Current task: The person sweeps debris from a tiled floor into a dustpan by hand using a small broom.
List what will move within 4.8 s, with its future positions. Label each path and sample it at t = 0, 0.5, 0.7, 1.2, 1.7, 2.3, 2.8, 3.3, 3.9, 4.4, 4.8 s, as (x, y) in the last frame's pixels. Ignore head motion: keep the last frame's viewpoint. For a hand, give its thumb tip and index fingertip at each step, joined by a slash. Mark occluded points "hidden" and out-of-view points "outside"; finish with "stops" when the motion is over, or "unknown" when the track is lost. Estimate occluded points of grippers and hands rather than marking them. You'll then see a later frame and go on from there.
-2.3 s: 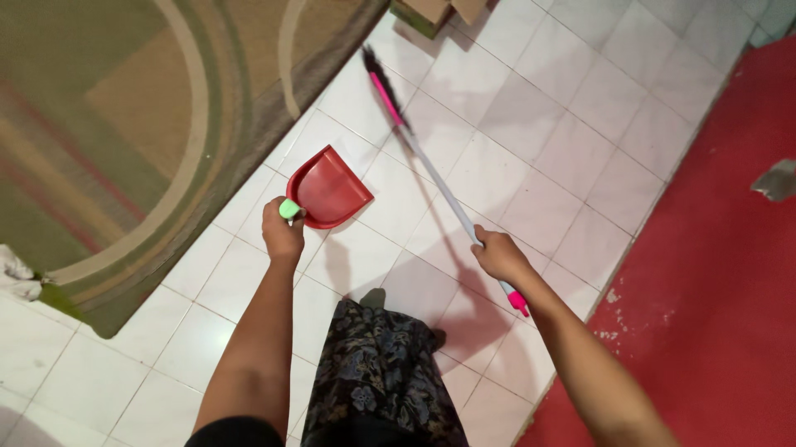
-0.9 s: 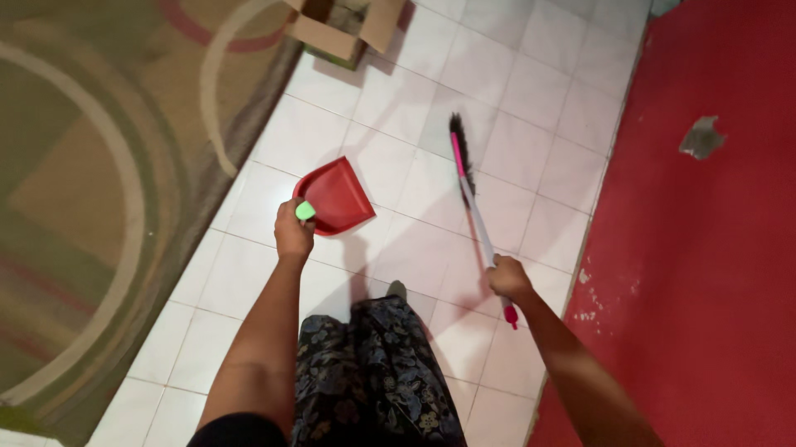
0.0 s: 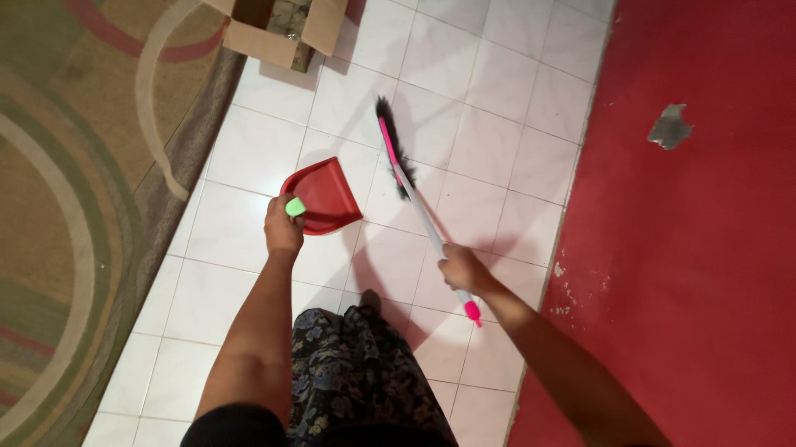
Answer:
pink broom with black bristles and white handle: (418, 205) (411, 200) (460, 164) outside outside outside outside (562, 23) (593, 145) (513, 186) (492, 181)
red dustpan with long green handle: (320, 199) (303, 190) (306, 162) outside outside outside outside outside (440, 94) (413, 154) (422, 161)
left hand: (300, 216)/(294, 198) (274, 197)/(267, 179) (250, 157)/(235, 136) outside outside outside outside outside (406, 118)/(407, 92) (399, 165)/(400, 150) (414, 168)/(411, 150)
right hand: (441, 263)/(440, 263) (477, 255)/(461, 242) (512, 221)/(498, 216) (492, 70)/(483, 71) outside outside (441, 2)/outside (604, 87)/(591, 81) (610, 193)/(608, 195) (524, 234)/(520, 230) (547, 236)/(530, 227)

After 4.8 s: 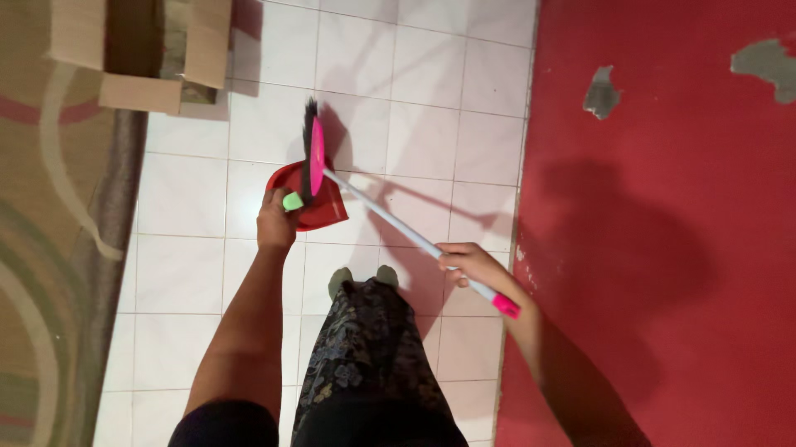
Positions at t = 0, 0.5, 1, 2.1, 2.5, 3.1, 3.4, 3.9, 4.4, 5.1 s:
pink broom with black bristles and white handle: (379, 211) (442, 209) (445, 212) (525, 190) (546, 121) (453, 129) (467, 67) (453, 67) (422, 27) (394, 18)
red dustpan with long green handle: (306, 201) (330, 180) (360, 174) (439, 160) (410, 144) (380, 119) (373, 98) (345, 85) (339, 88) (312, 124)
left hand: (299, 210)/(290, 193) (314, 202)/(313, 183) (343, 179)/(343, 162) (422, 169)/(417, 152) (391, 150)/(382, 139) (371, 128)/(357, 113) (358, 113)/(344, 100) (340, 109)/(325, 95) (338, 115)/(322, 100) (310, 149)/(290, 139)
right hand: (442, 262)/(431, 251) (458, 278)/(460, 257) (487, 290)/(479, 269) (577, 252)/(563, 233) (567, 181)/(562, 175) (529, 161)/(511, 151) (538, 109)/(523, 96) (500, 98)/(488, 89) (496, 43)/(477, 36) outside/(446, 12)

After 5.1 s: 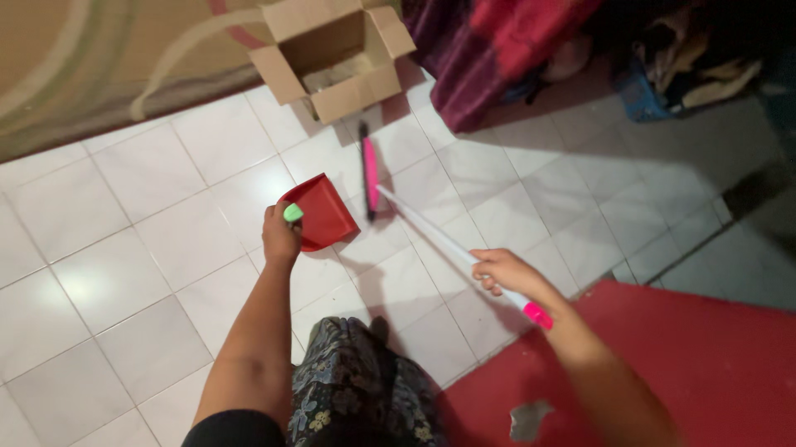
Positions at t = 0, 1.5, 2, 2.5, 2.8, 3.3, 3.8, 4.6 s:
pink broom with black bristles and white handle: (429, 226) (308, 87) outside outside outside outside (207, 43) (191, 21)
red dustpan with long green handle: (317, 214) (186, 59) outside (305, 9) outside (155, 18) (208, 123) (235, 139)
left hand: (295, 224)/(292, 206) (97, 67)/(75, 31) (284, 45)/(304, 34) (327, 75)/(345, 70) (300, 38)/(321, 24) (94, 29)/outside (109, 92)/(89, 84) (147, 109)/(119, 87)
right hand: (476, 271)/(462, 260) (412, 178)/(396, 149) (467, 78)/(464, 49) (489, 71)/(475, 50) (493, 53)/(475, 31) (379, 18)/outside (297, 81)/(292, 67) (278, 60)/(275, 47)

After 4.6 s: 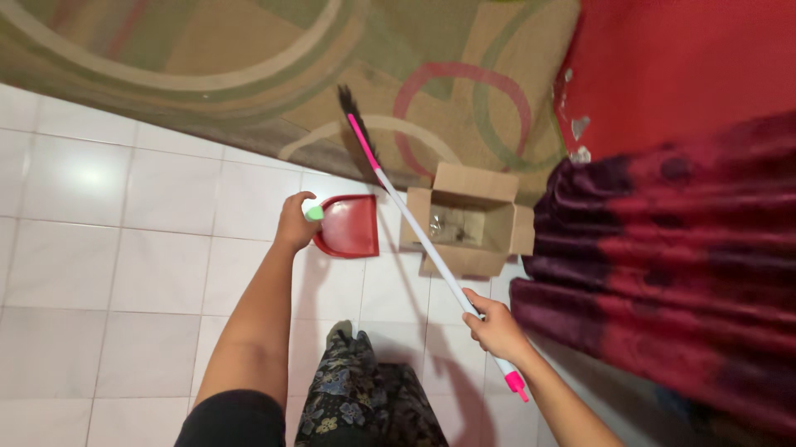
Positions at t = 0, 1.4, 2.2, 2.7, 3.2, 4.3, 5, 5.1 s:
pink broom with black bristles and white handle: (414, 226) outside outside outside outside outside outside outside
left hand: (318, 226)/(312, 199) outside outside outside outside outside outside outside
right hand: (465, 316)/(463, 288) outside outside outside outside outside outside outside

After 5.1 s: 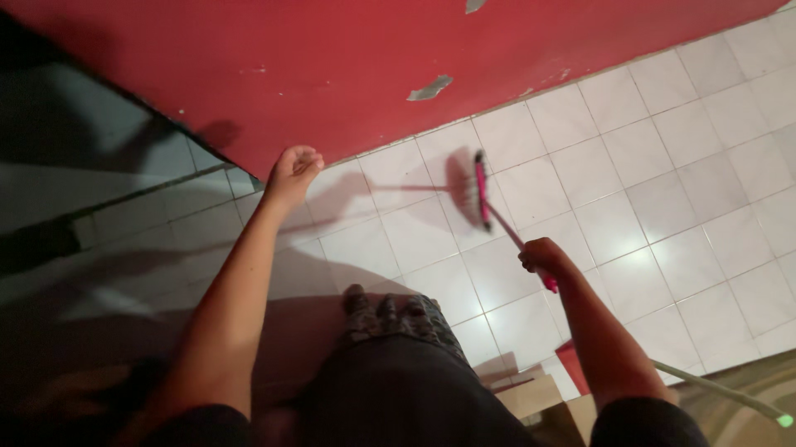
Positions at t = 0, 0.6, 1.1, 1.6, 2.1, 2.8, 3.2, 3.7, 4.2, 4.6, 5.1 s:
pink broom with black bristles and white handle: (504, 225) (351, 220) (499, 238) (471, 227) (589, 276) (568, 304) (590, 220) (515, 156) (626, 234) (592, 160) (601, 156)
left hand: (318, 164)/(313, 153) (288, 160)/(285, 150) (325, 136)/(324, 126) (420, 122)/(421, 112) (485, 111)/(484, 102) (583, 147)/(581, 139) (576, 91)/(573, 85) (547, 46)/(544, 42) (596, 52)/(593, 47) (622, 41)/(621, 35) (615, 34)/(610, 29)
right hand: (517, 265)/(520, 264) (388, 244)/(385, 245) (488, 265)/(489, 273) (489, 267)/(487, 262) (570, 308)/(566, 314) (555, 340)/(555, 340) (588, 266)/(582, 263) (526, 194)/(521, 198) (608, 264)/(607, 272) (600, 207)/(593, 211) (602, 192)/(599, 191)

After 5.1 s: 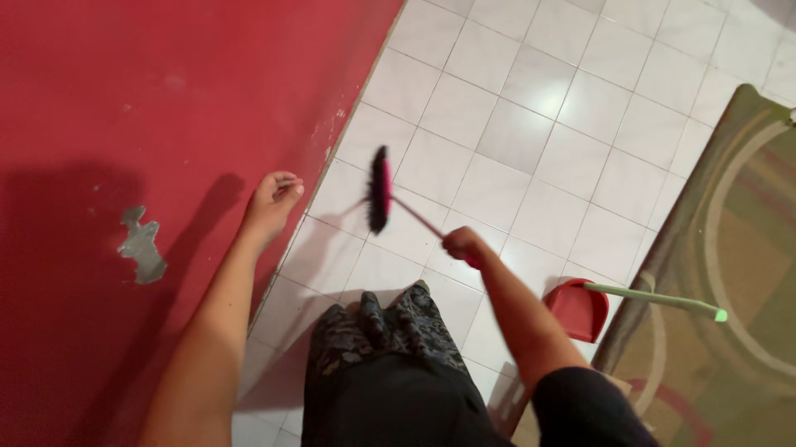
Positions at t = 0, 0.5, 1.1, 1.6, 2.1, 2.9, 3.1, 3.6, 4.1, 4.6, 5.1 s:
pink broom with black bristles and white handle: (414, 215) (514, 206) (566, 250) (466, 180) (412, 166) (462, 155) (496, 198) (530, 167) (409, 99) (533, 99) (568, 107)
left hand: (299, 188)/(294, 179) (391, 141)/(385, 132) (455, 139)/(449, 131) (368, 125)/(363, 115) (327, 101)/(324, 95) (417, 37)/(414, 33) (437, 45)/(435, 41) (437, 13)/(436, 7) (376, 10)/(372, 6) (398, 3)/outside outside
right hand: (441, 248)/(439, 246) (530, 252)/(530, 255) (570, 303)/(568, 307) (501, 218)/(497, 222) (444, 195)/(441, 198) (487, 204)/(486, 201) (507, 238)/(504, 243) (536, 214)/(534, 218) (445, 126)/(442, 130) (555, 128)/(554, 135) (594, 149)/(589, 148)

